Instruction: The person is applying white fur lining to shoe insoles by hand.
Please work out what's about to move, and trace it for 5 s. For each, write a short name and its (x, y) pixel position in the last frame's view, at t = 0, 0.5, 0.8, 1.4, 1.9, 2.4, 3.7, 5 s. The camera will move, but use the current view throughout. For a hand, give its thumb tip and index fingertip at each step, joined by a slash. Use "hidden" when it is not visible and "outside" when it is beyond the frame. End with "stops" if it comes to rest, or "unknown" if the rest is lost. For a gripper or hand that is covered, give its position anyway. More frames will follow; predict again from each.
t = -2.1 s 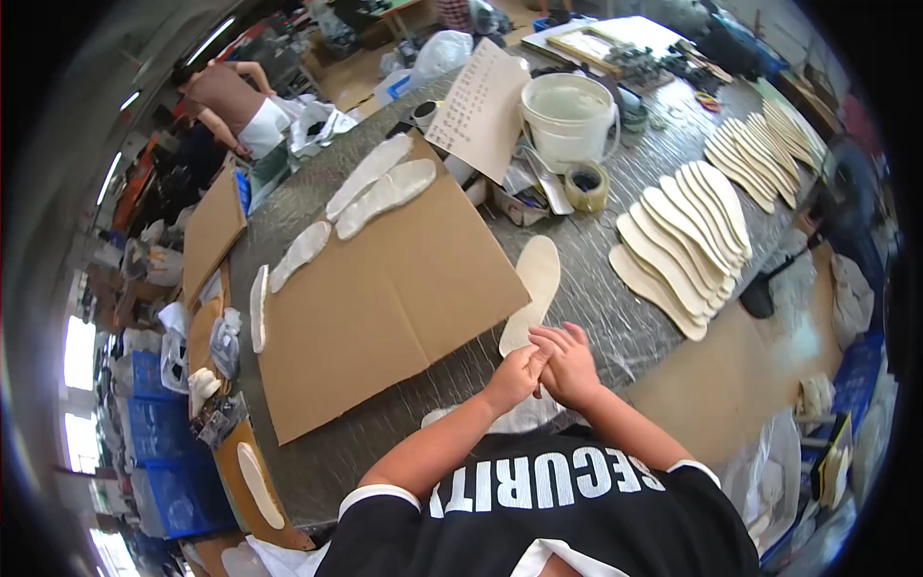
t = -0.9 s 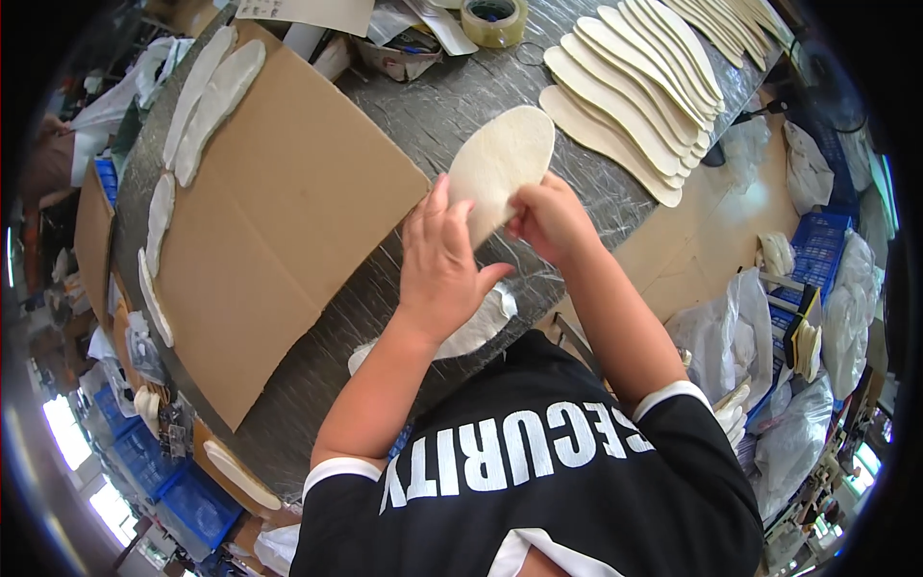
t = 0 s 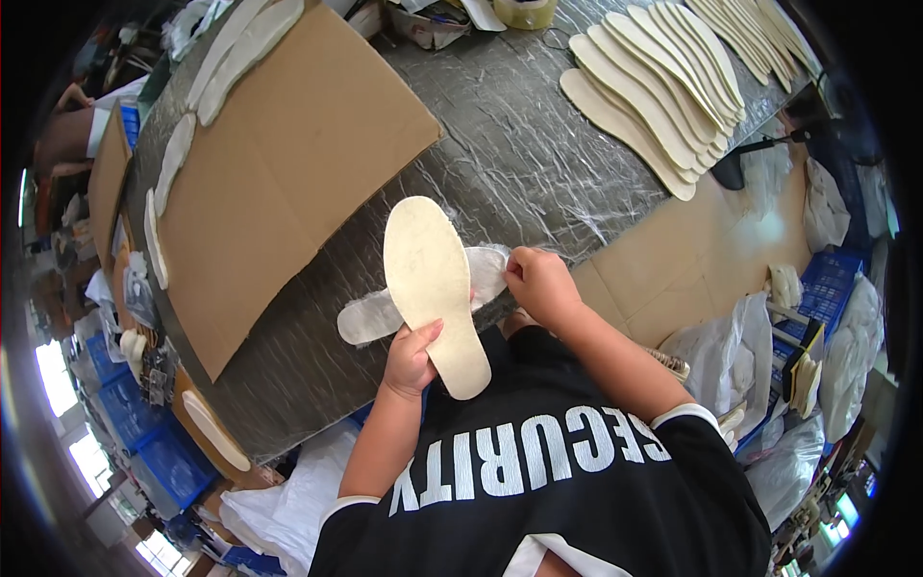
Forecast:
cream shoe insole: (436, 296) (433, 295) (434, 297) (434, 332) (454, 339) (444, 331) (438, 289) (440, 285)
left hand: (439, 326)/(451, 284) (440, 320)/(449, 282) (442, 321)/(448, 283) (423, 370)/(423, 330) (464, 395)/(414, 297) (427, 373)/(455, 317) (414, 329)/(416, 265) (421, 327)/(421, 258)
right hand: (506, 276)/(511, 274) (516, 264)/(515, 271) (523, 253)/(519, 262) (530, 255)/(514, 268) (489, 305)/(494, 316) (663, 266)/(662, 274) (510, 305)/(493, 266) (505, 299)/(493, 266)

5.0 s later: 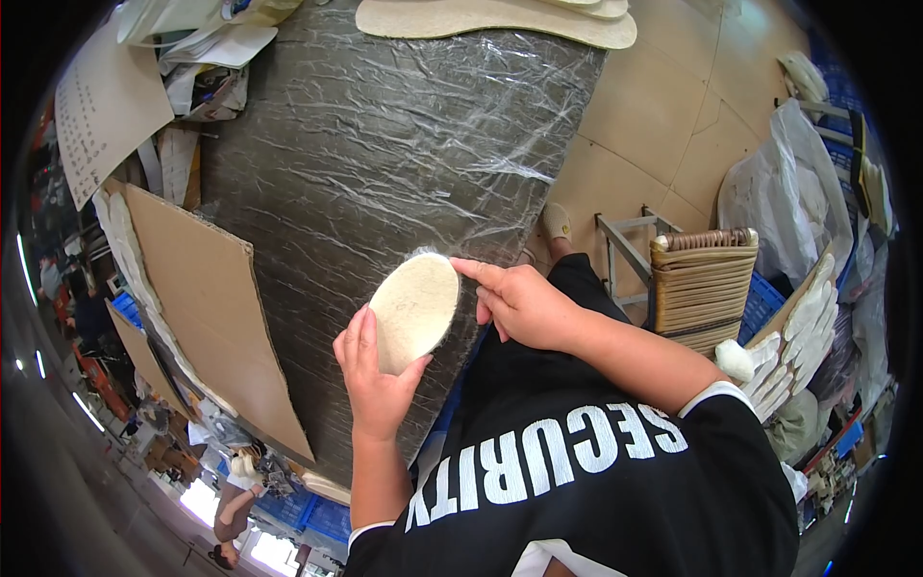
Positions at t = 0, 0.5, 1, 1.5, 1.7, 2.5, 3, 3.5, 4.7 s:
cream shoe insole: (410, 317) (410, 313) (414, 325) (426, 333) (427, 332) (421, 333) (421, 327) (405, 326) (401, 335)
left hand: (421, 361)/(370, 310) (422, 360)/(371, 304) (442, 366)/(384, 310) (409, 365)/(386, 348) (402, 353)/(390, 352) (400, 335)/(393, 336) (391, 381)/(382, 377) (381, 372)/(380, 372) (391, 362)/(387, 364)
right hand: (480, 296)/(451, 263) (482, 298)/(451, 261) (480, 359)/(397, 302) (490, 344)/(428, 306) (493, 343)/(423, 299) (476, 353)/(399, 297) (477, 333)/(398, 290) (439, 389)/(372, 348) (438, 362)/(373, 356)

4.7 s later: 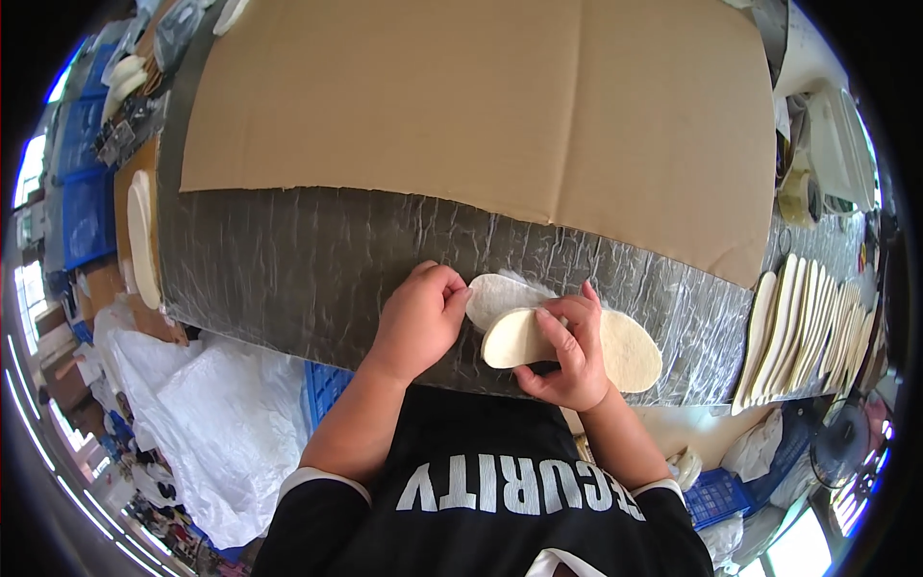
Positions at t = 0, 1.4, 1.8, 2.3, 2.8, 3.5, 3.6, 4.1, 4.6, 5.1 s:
cream shoe insole: (565, 340) (558, 329) (560, 328) (558, 341) (547, 341) (538, 346) (538, 346) (538, 350) (570, 334) (622, 374)
white fur lining piece: (531, 299) (539, 287) (537, 285) (548, 314) (535, 320) (531, 328) (531, 328) (528, 333) (546, 309) (591, 359)
left hand: (463, 295)/(455, 289) (485, 312)/(490, 314) (500, 325)/(496, 301) (500, 355)/(485, 331) (471, 356)/(454, 335) (502, 357)/(510, 321) (503, 358)/(509, 322) (506, 359)/(502, 334) (507, 366)/(500, 353) (581, 416)/(594, 416)
right hand: (516, 367)/(532, 314) (522, 352)/(541, 296) (520, 351)/(539, 299) (505, 361)/(532, 359) (550, 347)/(561, 299) (550, 353)/(554, 325) (550, 353)/(554, 325) (551, 360)/(555, 333) (553, 397)/(593, 360) (617, 428)/(609, 353)

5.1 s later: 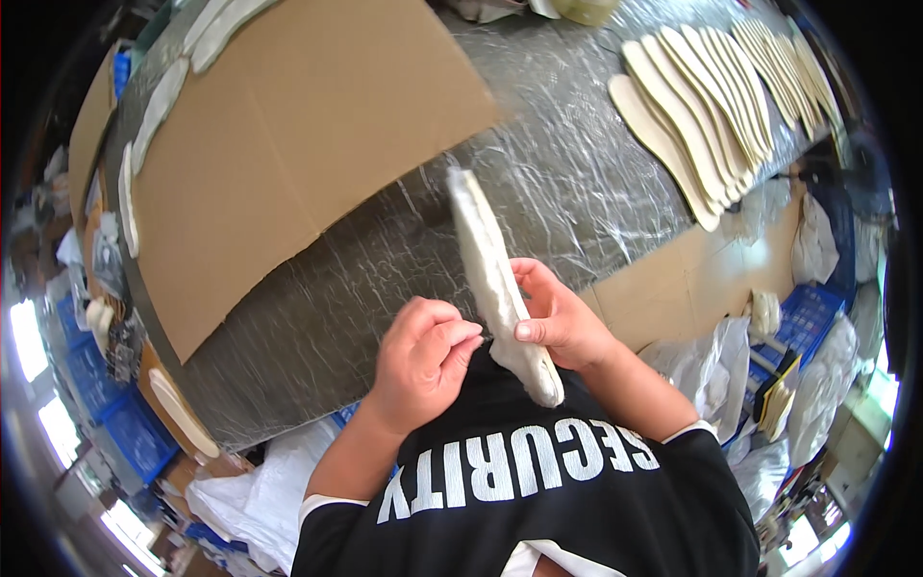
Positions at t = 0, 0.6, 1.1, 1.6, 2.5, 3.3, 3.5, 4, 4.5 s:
cream shoe insole: (502, 281) (541, 354) (542, 356) (537, 352) (538, 357) (547, 363) stops
white fur lining piece: (486, 288) (538, 375) (538, 379) (537, 374) (537, 380) (546, 378) (541, 383) stops
left hand: (478, 342)/(478, 335) (523, 373)/(539, 374) (527, 373)/(536, 369) (535, 375)/(547, 372) (525, 372)/(524, 365) (534, 365)/(534, 366) (534, 383)/(532, 370) (523, 375)/(535, 371) (532, 375)/(533, 372)
right hand: (515, 331)/(494, 272) (553, 366)/(513, 341) (553, 378)/(526, 348) (533, 401)/(518, 344) (548, 398)/(526, 358) (551, 401)/(544, 364) (548, 391)/(550, 367) (551, 387)/(551, 367) (555, 390)/(554, 370)

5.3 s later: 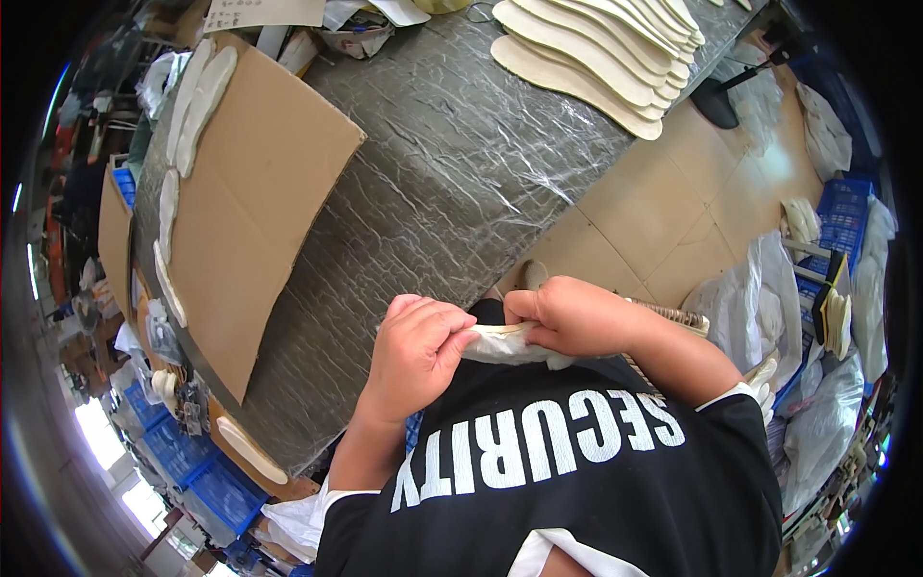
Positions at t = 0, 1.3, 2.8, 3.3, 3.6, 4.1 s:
cream shoe insole: (499, 330) (530, 239) (558, 259) (551, 266) (544, 276) (538, 269)
white fur lining piece: (499, 348) (549, 240) (566, 279) (563, 286) (555, 293) (550, 284)
left hand: (475, 343)/(469, 323) (500, 289)/(485, 272) (515, 302)/(494, 286) (511, 300)/(497, 286) (531, 330)/(496, 287) (518, 310)/(488, 294)
right hand: (527, 344)/(519, 330) (531, 272)/(520, 230) (546, 294)/(548, 273) (526, 310)/(533, 281) (530, 309)/(536, 282) (527, 307)/(524, 274)

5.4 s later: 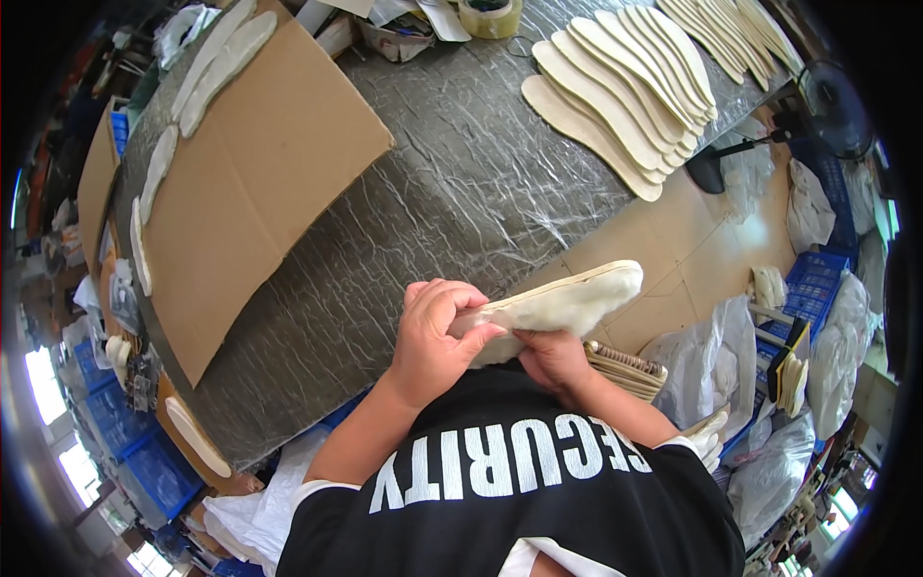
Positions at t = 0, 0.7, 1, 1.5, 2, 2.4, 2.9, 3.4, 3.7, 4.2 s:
cream shoe insole: (531, 299) (533, 315) (516, 321) (523, 334) (471, 292) (467, 305) (469, 326) (471, 333) stops
white fur lining piece: (538, 316) (541, 331) (520, 335) (533, 345) (453, 305) (454, 319) (463, 341) (467, 347) (478, 353) (473, 353)
left hand: (494, 327)/(479, 304) (510, 335)/(501, 324) (489, 339)/(484, 334) (500, 362)/(501, 350) (419, 279)/(426, 255) (381, 269)/(398, 251) (443, 336)/(443, 322) (436, 334)/(448, 318) (468, 360)/(477, 339) (488, 375)/(506, 368)
right hand: (509, 330)/(512, 299) (498, 347)/(503, 316) (545, 343)/(551, 277) (547, 326)/(576, 287) (501, 391)/(482, 277) (512, 377)/(444, 312) (521, 380)/(446, 329) (503, 330)/(442, 331) (483, 313)/(438, 340) (461, 318)/(428, 336)

